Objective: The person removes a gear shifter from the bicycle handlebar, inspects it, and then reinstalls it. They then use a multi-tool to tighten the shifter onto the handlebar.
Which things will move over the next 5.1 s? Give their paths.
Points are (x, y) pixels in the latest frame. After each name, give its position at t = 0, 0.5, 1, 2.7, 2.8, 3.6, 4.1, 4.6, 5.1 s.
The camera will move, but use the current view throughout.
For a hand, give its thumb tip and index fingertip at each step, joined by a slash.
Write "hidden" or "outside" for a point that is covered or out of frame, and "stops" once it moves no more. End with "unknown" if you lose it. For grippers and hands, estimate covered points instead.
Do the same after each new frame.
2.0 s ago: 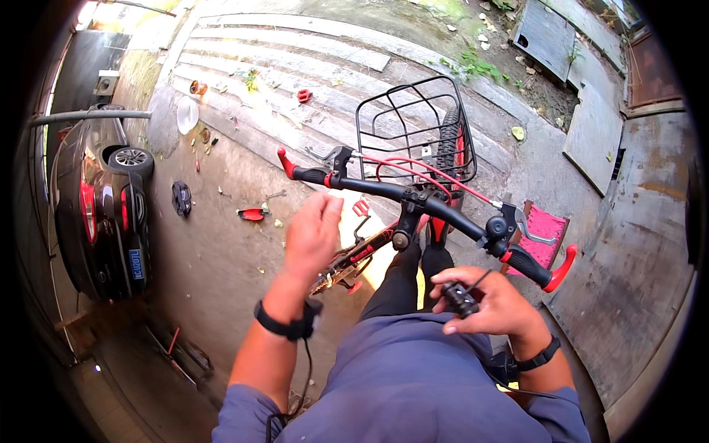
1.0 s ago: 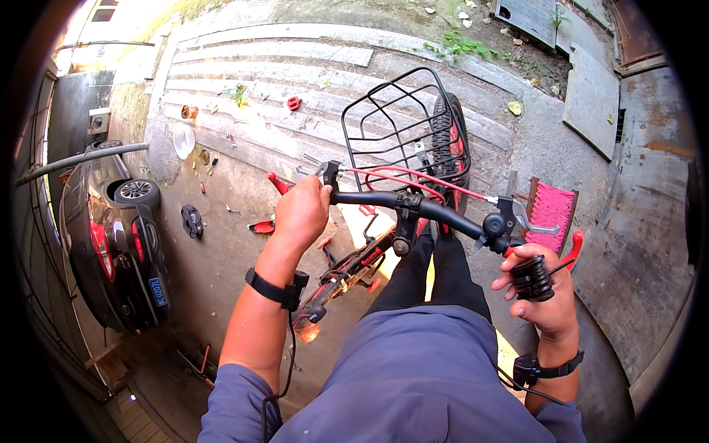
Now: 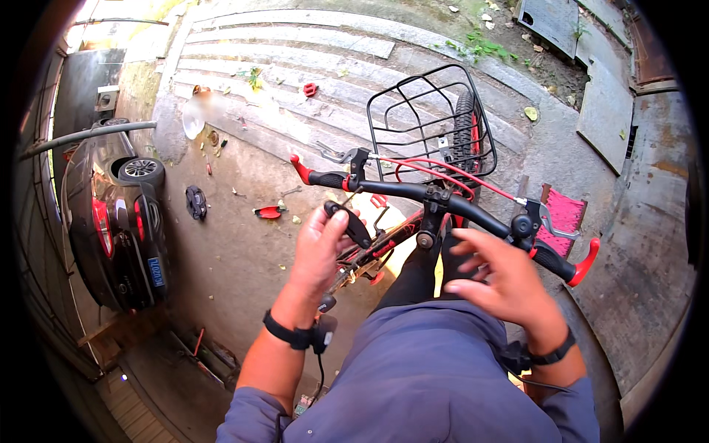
black folding multi-tool: (349, 225) (337, 208) (334, 205) (409, 279) (410, 277) (425, 261) (427, 261) (421, 253) (423, 246)
left hand: (341, 212)/(349, 209) (334, 190)/(336, 195) (336, 187)/(335, 192) (386, 264)/(430, 237) (388, 263)/(428, 235) (423, 289)/(411, 227) (418, 281)/(426, 243) (417, 287)/(419, 264) (407, 294)/(417, 296)
right hand: (451, 290)/(461, 231) (583, 251)/(597, 227) (580, 250)/(574, 235) (425, 301)/(416, 250) (427, 297)/(416, 248) (442, 241)/(436, 213) (439, 231)/(434, 219) (433, 227)/(428, 218) (436, 220)/(434, 198)

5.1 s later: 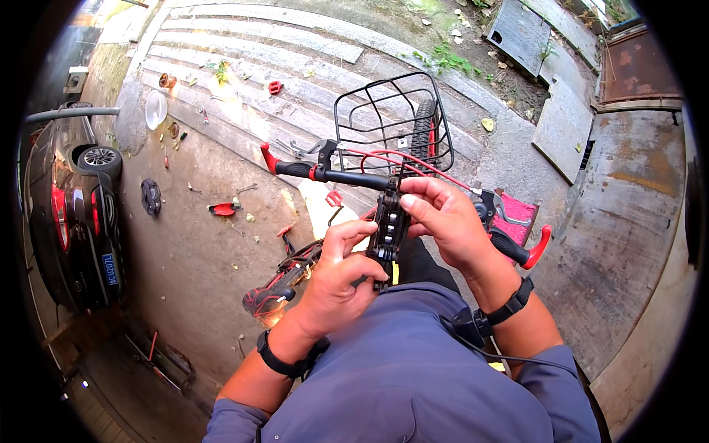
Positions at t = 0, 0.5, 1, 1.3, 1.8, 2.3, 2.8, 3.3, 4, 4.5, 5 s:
black folding multi-tool: (388, 229) (389, 233) (391, 240) (384, 237) (384, 233) (387, 244) (384, 262) (364, 272) (317, 226) (292, 200) (294, 191)
left hand: (373, 276)/(384, 275) (376, 277)/(387, 277) (375, 280)/(386, 282) (376, 278)/(383, 279) (377, 279)/(382, 278) (364, 284)/(371, 259) (375, 276)/(372, 247) (351, 251)/(350, 237) (303, 224)/(308, 201) (268, 185)/(287, 178) (269, 166)/(292, 168)
right hand: (401, 205)/(398, 187) (395, 247)/(399, 189) (414, 228)/(403, 204) (399, 244)/(395, 201) (394, 255)/(391, 196) (395, 268)/(390, 201) (394, 287)/(379, 219) (377, 285)/(357, 239) (324, 218)/(320, 207) (301, 193)/(294, 187) (304, 188)/(294, 181)

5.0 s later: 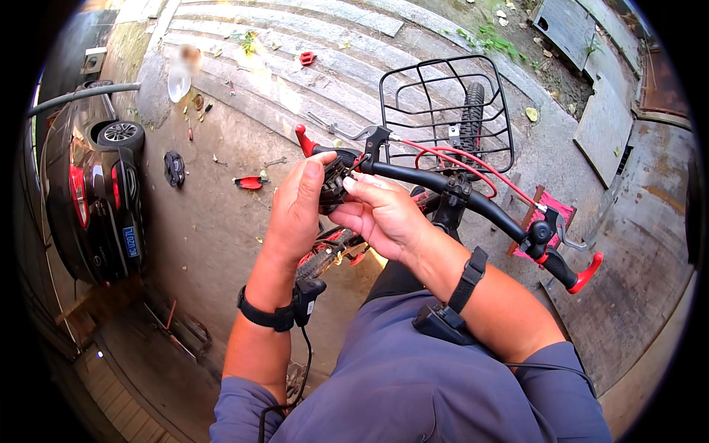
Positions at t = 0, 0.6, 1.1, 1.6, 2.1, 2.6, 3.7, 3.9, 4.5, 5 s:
black folding multi-tool: (335, 186) (358, 185) (352, 198) (349, 218) (368, 235) (374, 238) (393, 247) (399, 249) (401, 240) (405, 236)
left hand: (307, 159)/(333, 157) (359, 148)/(352, 145) (359, 167)/(349, 152) (324, 232)/(332, 182) (360, 256)/(358, 217) (366, 258)/(361, 217) (387, 266)/(385, 225) (394, 263)/(391, 224) (396, 252)/(394, 217) (394, 251)/(398, 220)
right hand: (348, 182)/(334, 172) (355, 170)/(338, 170) (352, 173)/(334, 169) (360, 222)/(354, 182) (389, 241)/(382, 194) (428, 228)/(402, 204) (407, 254)/(392, 203) (415, 245)/(402, 230) (418, 228)/(403, 212) (399, 282)/(401, 201)

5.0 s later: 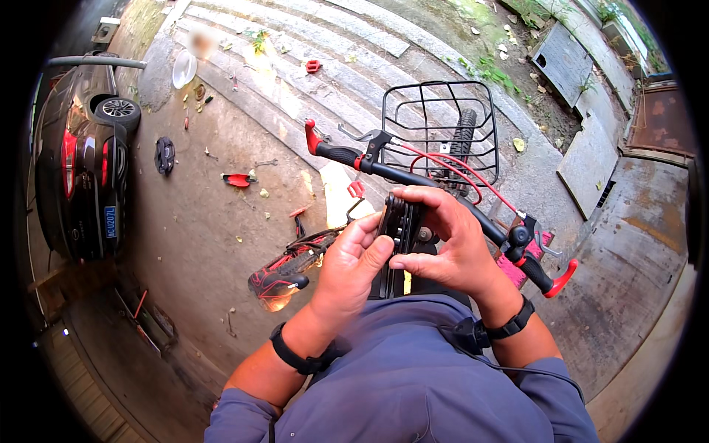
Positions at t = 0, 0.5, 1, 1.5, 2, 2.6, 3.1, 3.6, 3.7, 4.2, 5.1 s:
black folding multi-tool: (400, 226) (397, 238) (379, 242) (384, 229) (396, 237) (329, 183) (329, 179) (335, 177) (340, 175) (335, 165) (317, 154)
left hand: (389, 238)/(393, 215) (397, 246)/(389, 223) (361, 227)/(386, 217) (364, 216)/(390, 202) (379, 232)/(401, 209) (338, 194)/(319, 164) (339, 190)/(324, 165) (353, 192)/(331, 162) (355, 192)/(332, 161) (318, 174)/(343, 148) (304, 164)/(316, 123)
right hand: (392, 267)/(401, 192) (414, 260)/(403, 196) (400, 227)/(390, 193) (390, 291)/(401, 177) (397, 235)/(385, 205) (426, 202)/(431, 177) (420, 204)/(425, 180) (418, 205)/(422, 183) (418, 206)/(422, 184) (417, 207)/(422, 187) (331, 180)/(339, 154)

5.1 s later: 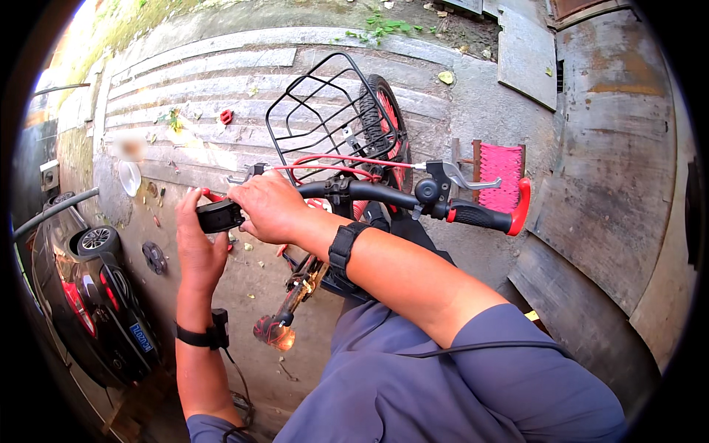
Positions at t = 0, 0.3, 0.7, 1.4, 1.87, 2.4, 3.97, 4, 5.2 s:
black folding multi-tool: (219, 216) (222, 219) (220, 212) (240, 198) (249, 192) (252, 201) (227, 213) (227, 213) hidden
left hand: (217, 229)/(201, 195) (197, 203)/(215, 211) (215, 196)/(215, 199) (249, 210)/(226, 179) (218, 192)/(273, 215) (225, 190)/(271, 198) (230, 227)/(215, 203) (233, 227)/(217, 204) (264, 221)/(287, 187)
right hand: (246, 228)/(239, 204) (247, 231)/(235, 204) (245, 225)/(237, 202) (244, 226)/(226, 183) (251, 220)/(238, 183) (257, 221)/(242, 185) (321, 216)/(320, 197) stops

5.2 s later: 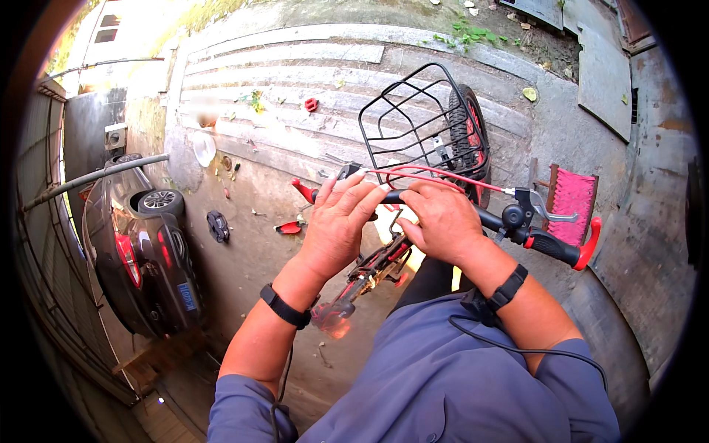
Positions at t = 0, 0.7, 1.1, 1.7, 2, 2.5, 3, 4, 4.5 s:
black folding multi-tool: hidden (361, 205) (354, 205) (333, 216) (326, 204) (322, 199) (324, 200) (329, 172) (324, 202)
left hand: (353, 215)/(383, 188) (362, 222)/(351, 174) (340, 204)/(352, 207) (339, 233)/(331, 208) (309, 204)/(323, 181) (320, 208)/(321, 198) (322, 183)/(324, 193) (335, 185)/(319, 149) (319, 188)/(319, 190)
right hand: (405, 220)/(407, 200) (381, 220)/(375, 187) (379, 221)/(374, 191) (408, 219)/(405, 195) (406, 218)/(405, 195) (406, 217)/(405, 196) (406, 217)/(403, 193) (405, 215)/(404, 196) (405, 216)/(405, 199)

